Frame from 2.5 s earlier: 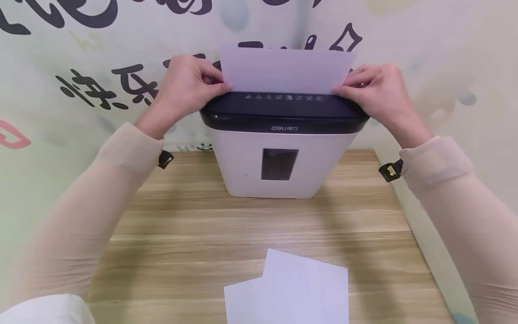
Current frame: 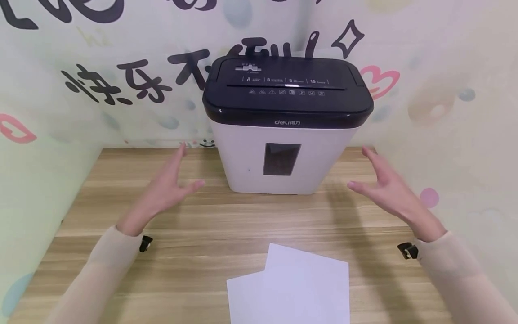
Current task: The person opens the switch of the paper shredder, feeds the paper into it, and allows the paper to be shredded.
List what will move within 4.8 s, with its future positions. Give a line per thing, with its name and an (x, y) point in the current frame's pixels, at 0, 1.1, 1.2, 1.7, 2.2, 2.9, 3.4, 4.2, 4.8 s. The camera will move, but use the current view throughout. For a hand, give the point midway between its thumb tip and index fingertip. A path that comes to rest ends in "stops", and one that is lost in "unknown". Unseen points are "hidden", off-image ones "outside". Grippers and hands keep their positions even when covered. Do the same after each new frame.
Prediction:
white paper sheet: (270, 300) (270, 300) (270, 300) (270, 300) (270, 300) (274, 311) (274, 306) (269, 289) (274, 269)
left hand: (195, 162) (223, 224) (223, 228) (226, 242) (228, 271) (232, 283) (231, 287) (228, 266) (231, 251)
right hand: (355, 164) (322, 225) (320, 229) (310, 245) (299, 263) (301, 269) (302, 270) (308, 268) (314, 255)

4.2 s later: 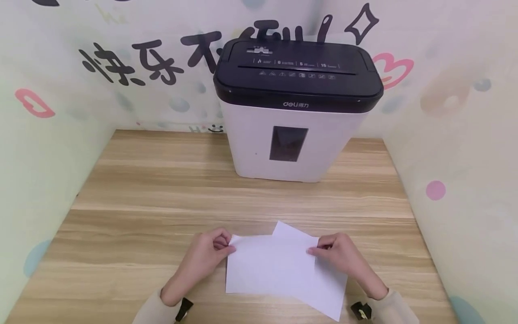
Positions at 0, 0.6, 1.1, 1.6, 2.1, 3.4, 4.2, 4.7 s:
white paper sheet: (271, 265) (276, 248) (279, 242) (280, 233) (281, 215) (288, 168) (294, 140) (296, 114)
left hand: (233, 247) (236, 233) (239, 231) (238, 223) (237, 207) (232, 160) (232, 133) (232, 108)
right hand: (311, 254) (317, 241) (321, 237) (323, 229) (330, 211) (346, 166) (359, 133) (365, 109)

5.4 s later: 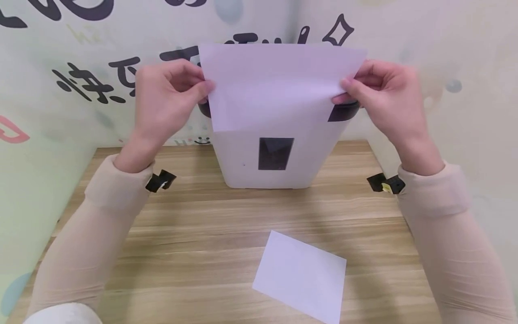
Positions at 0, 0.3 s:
white paper sheet: (278, 89) (278, 72)
left hand: (210, 83) (208, 68)
right hand: (340, 83) (344, 69)

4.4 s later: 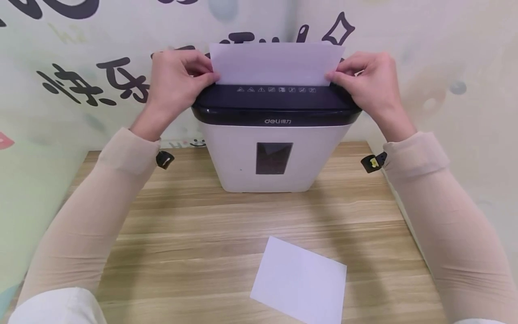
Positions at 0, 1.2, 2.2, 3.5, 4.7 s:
left hand: (217, 74) (198, 54) (161, 89) (215, 203) (269, 252)
right hand: (328, 75) (345, 60) (362, 94) (339, 195) (311, 244)

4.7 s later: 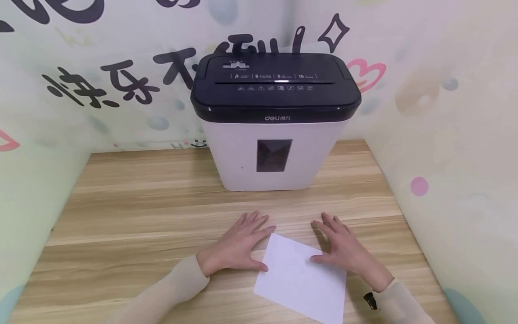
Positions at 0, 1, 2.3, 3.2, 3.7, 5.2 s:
white paper sheet: (301, 277) (295, 268) (284, 246) (269, 201) (265, 185) (272, 106)
left hand: (270, 247) (259, 243) (249, 229) (224, 194) (216, 184) (201, 106)
right hand: (311, 239) (313, 244) (314, 234) (307, 195) (307, 182) (332, 99)

